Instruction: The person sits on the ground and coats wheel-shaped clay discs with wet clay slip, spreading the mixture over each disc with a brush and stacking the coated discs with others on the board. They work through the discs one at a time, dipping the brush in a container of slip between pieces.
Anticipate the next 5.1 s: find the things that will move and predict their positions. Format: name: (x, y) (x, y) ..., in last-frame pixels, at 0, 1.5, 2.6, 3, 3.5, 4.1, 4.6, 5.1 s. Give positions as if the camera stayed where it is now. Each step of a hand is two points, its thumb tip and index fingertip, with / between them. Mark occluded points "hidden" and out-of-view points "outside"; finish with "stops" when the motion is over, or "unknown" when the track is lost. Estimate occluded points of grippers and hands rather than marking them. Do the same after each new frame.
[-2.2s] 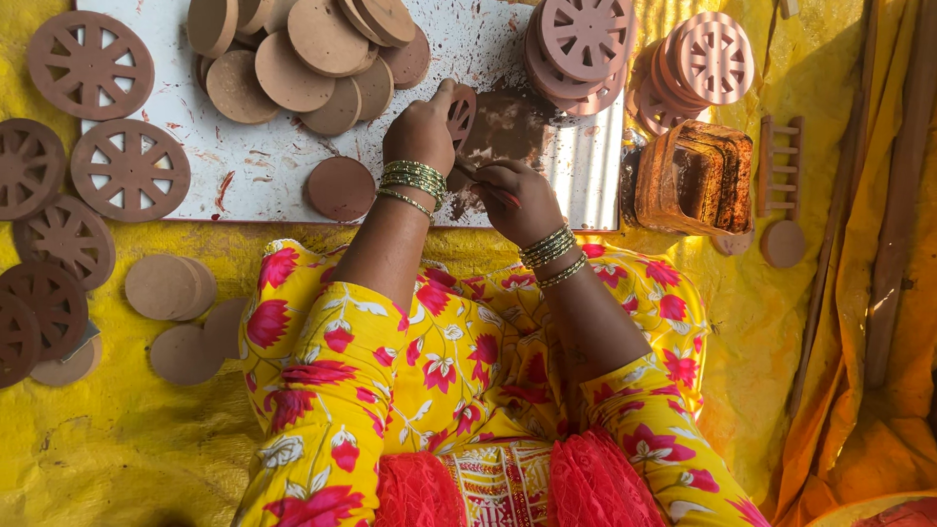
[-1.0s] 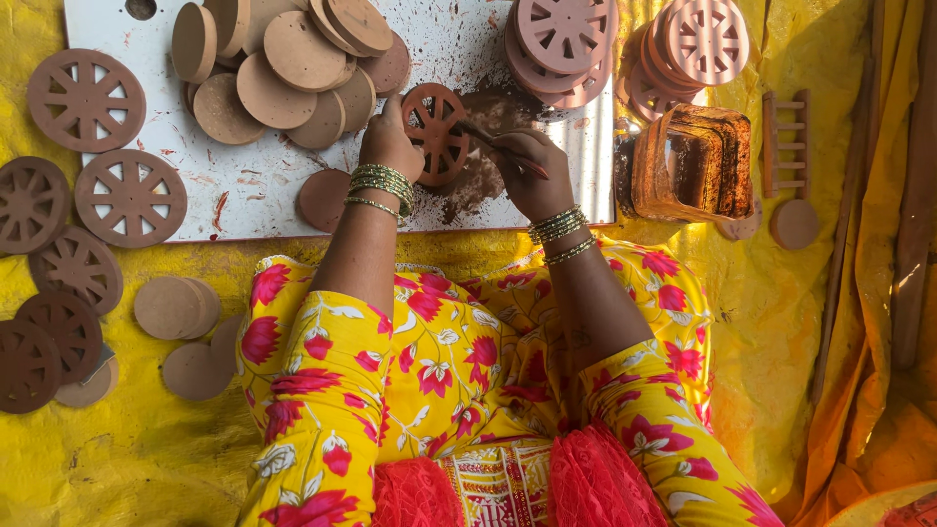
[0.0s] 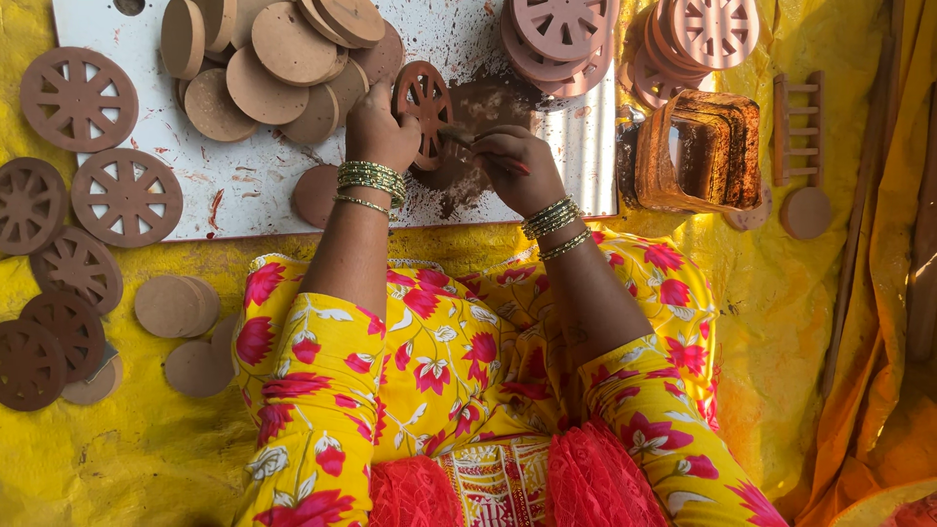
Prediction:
brown spoked wheel disc: (423, 116) (430, 121) (424, 136) (421, 141) stops
left hand: (402, 111)/(393, 84) (408, 121)/(399, 80) (399, 128)/(389, 101) (396, 131)/(388, 114) (394, 131)/(388, 115) stops
right hand: (479, 162)/(478, 149) (473, 172)/(471, 158) (479, 175)/(470, 167) (487, 170)/(479, 163) (488, 165)/(484, 154) (473, 144)/(487, 140) (465, 147)/(490, 150) (471, 144)/(492, 148)

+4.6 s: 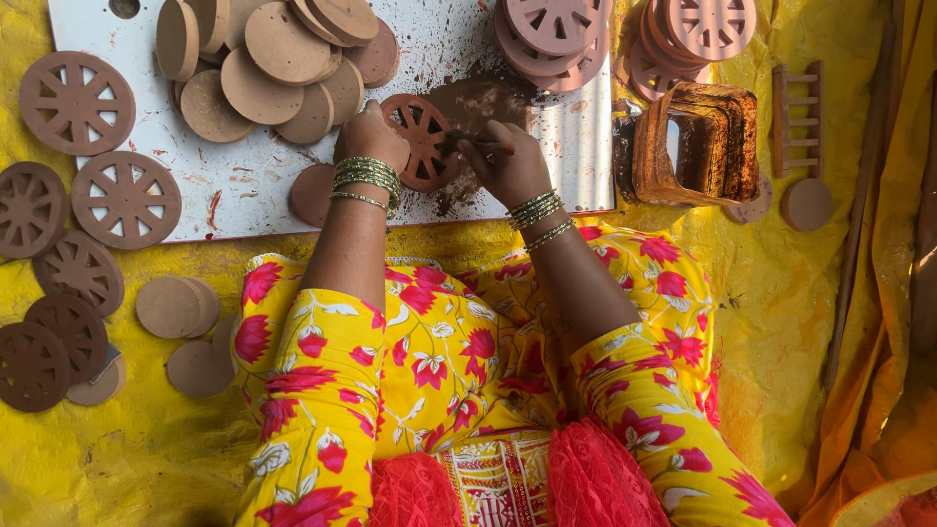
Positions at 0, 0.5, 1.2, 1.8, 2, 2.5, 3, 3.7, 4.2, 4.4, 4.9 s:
brown spoked wheel disc: (417, 142) (416, 142) (412, 129) (416, 138) (415, 137) (403, 129) stops
red-handled paintbrush: (477, 143) (480, 141) (523, 114) (481, 128) (463, 140) (475, 147) (466, 147) (487, 135) (490, 136) (474, 140) (481, 125)
left hand: (392, 133)/(382, 117) (389, 135)/(379, 118) (392, 130)/(389, 88) (388, 135)/(372, 104) (390, 136)/(366, 92) (388, 132)/(362, 76) (389, 133)/(363, 77) (389, 137)/(364, 80) (382, 141)/(358, 83) (382, 141)/(360, 84) (402, 151)/(372, 75)
right hand: (461, 144)/(486, 146) (467, 141)/(488, 145) (522, 108)/(526, 109) (479, 129)/(479, 118) (462, 145)/(462, 129) (477, 153)/(473, 143) (463, 153)/(463, 137) (481, 134)/(485, 127) (484, 142)/(484, 131) (471, 143)/(474, 134) (481, 149)/(472, 123)

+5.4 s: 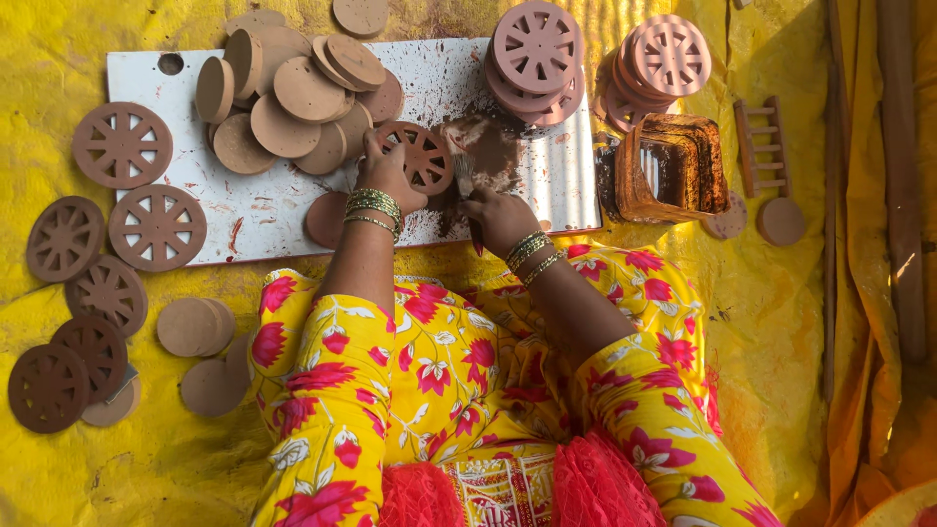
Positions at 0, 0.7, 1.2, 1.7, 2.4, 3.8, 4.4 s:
red-handled paintbrush: (468, 201) (492, 165) (479, 161) (490, 162) (494, 163) (477, 180) (481, 184)
left hand: (420, 199)/(403, 146) (397, 137)/(392, 136) (403, 147)/(397, 140) (415, 152)/(407, 147) (408, 151)/(402, 143) (401, 148)/(394, 141) (395, 148)/(387, 140)
right hand: (475, 224)/(461, 210) (504, 167)/(499, 161) (485, 171)/(481, 160) (496, 166)/(489, 161) (502, 159)/(494, 161) (482, 185)/(480, 179) (484, 187)/(480, 183)

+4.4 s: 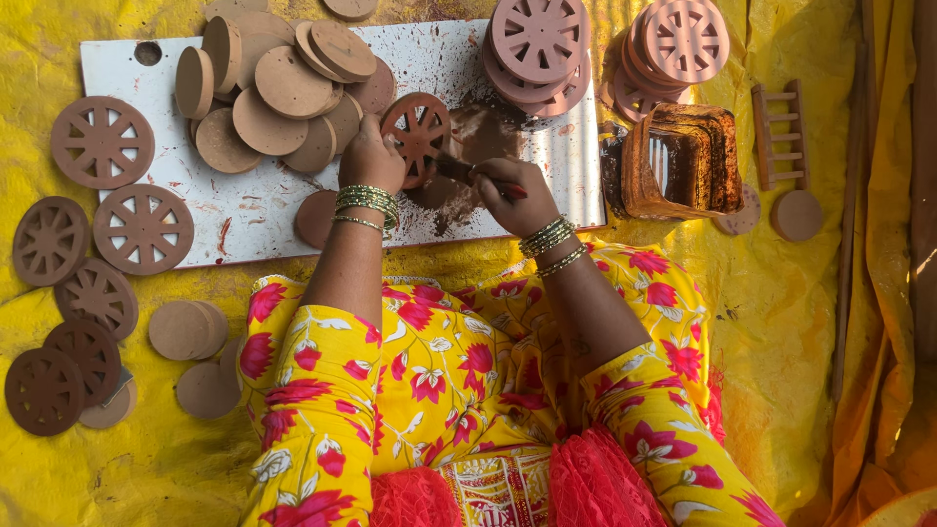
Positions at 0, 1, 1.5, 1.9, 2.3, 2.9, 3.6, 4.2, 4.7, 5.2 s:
red-handled paintbrush: (477, 177) (445, 186) (443, 180) (450, 167) (470, 151) (493, 154) (421, 190) (439, 146) (426, 208) (489, 164)
left hand: (388, 137)/(380, 128) (381, 151)/(372, 147) (385, 148)/(381, 133) (385, 149)/(385, 137) (386, 148)/(388, 137) (383, 146)/(385, 136) (379, 137)/(382, 125) (391, 143)/(395, 137) (386, 119)/(384, 134) (381, 130)/(379, 130)
right hand: (480, 180)/(476, 176) (450, 201)/(444, 187) (449, 197)/(442, 184) (457, 182)/(454, 171) (474, 155)/(471, 147) (496, 149)/(493, 147) (426, 224)/(417, 195) (444, 181)/(436, 156) (436, 230)/(420, 216) (503, 162)/(494, 154)

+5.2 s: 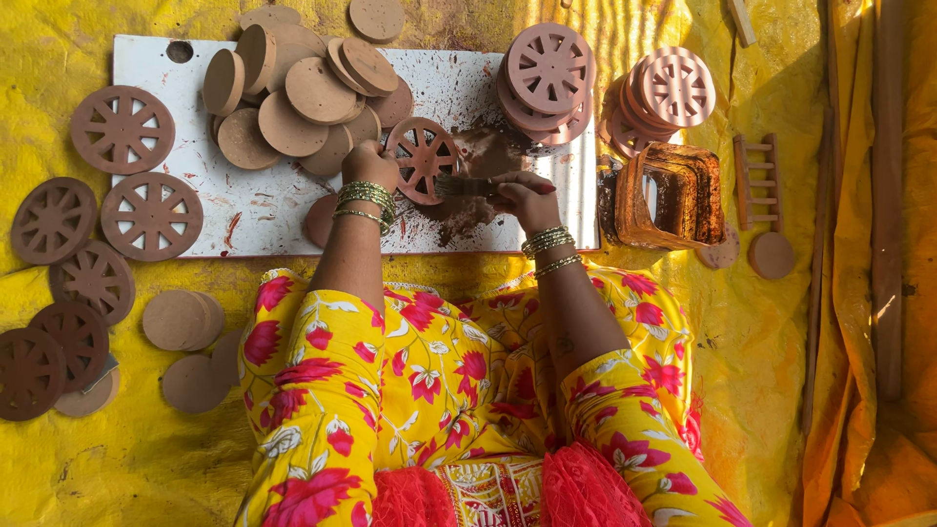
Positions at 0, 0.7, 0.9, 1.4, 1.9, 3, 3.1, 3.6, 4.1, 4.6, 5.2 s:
brown spoked wheel disc: (422, 161) (412, 154) (407, 144) (423, 154) (420, 169) (424, 168) (422, 168) (424, 170) (422, 173) (424, 163) (404, 152)
red-handled paintbrush: (489, 186) (460, 195) (443, 210) (538, 153) (431, 199) (470, 171) (490, 166) (493, 164) (479, 163) (446, 187) (488, 184)
left hand: (390, 145)/(388, 145) (386, 144)/(377, 144) (381, 142)/(372, 140) (392, 130)/(402, 109) (390, 142)/(391, 145) (401, 144)/(394, 142) (402, 144)/(395, 141) (400, 153)/(396, 137) (400, 156)/(399, 143) (402, 148)/(402, 138) (372, 146)/(370, 142)
right hand: (503, 184)/(495, 177) (463, 219)/(455, 204) (451, 235)/(444, 218) (554, 155)/(550, 142) (432, 223)/(427, 203) (478, 175)/(473, 166) (497, 164)/(492, 156) (500, 157)/(496, 150) (497, 159)/(491, 150) (445, 209)/(436, 192) (484, 195)/(483, 175)

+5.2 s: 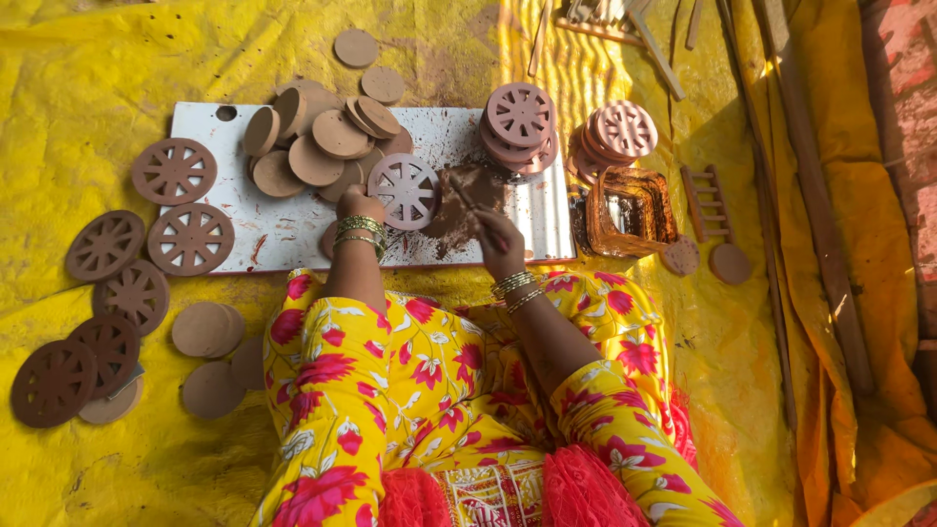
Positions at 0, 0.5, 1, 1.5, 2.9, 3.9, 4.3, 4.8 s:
brown spoked wheel disc: (403, 192) (407, 169) (362, 143) (230, 231) (439, 235) (432, 231) (429, 232) (437, 215)
red-handled paintbrush: (474, 211) (460, 221) (520, 206) (499, 214) (477, 246) (471, 239) (467, 235) (472, 220)
left hand: (376, 187)/(373, 185) (395, 186)/(396, 188) (350, 177)/(349, 159) (245, 259)/(245, 238) (401, 230)/(409, 246) (394, 233)/(405, 247) (394, 225)/(401, 241) (422, 219)/(408, 224)
right hand: (471, 220)/(470, 203) (463, 245)/(458, 231) (522, 212)/(525, 196) (504, 211)/(502, 200) (485, 257)/(485, 246) (474, 243)/(475, 236) (469, 243)/(469, 234) (471, 231)/(474, 224)

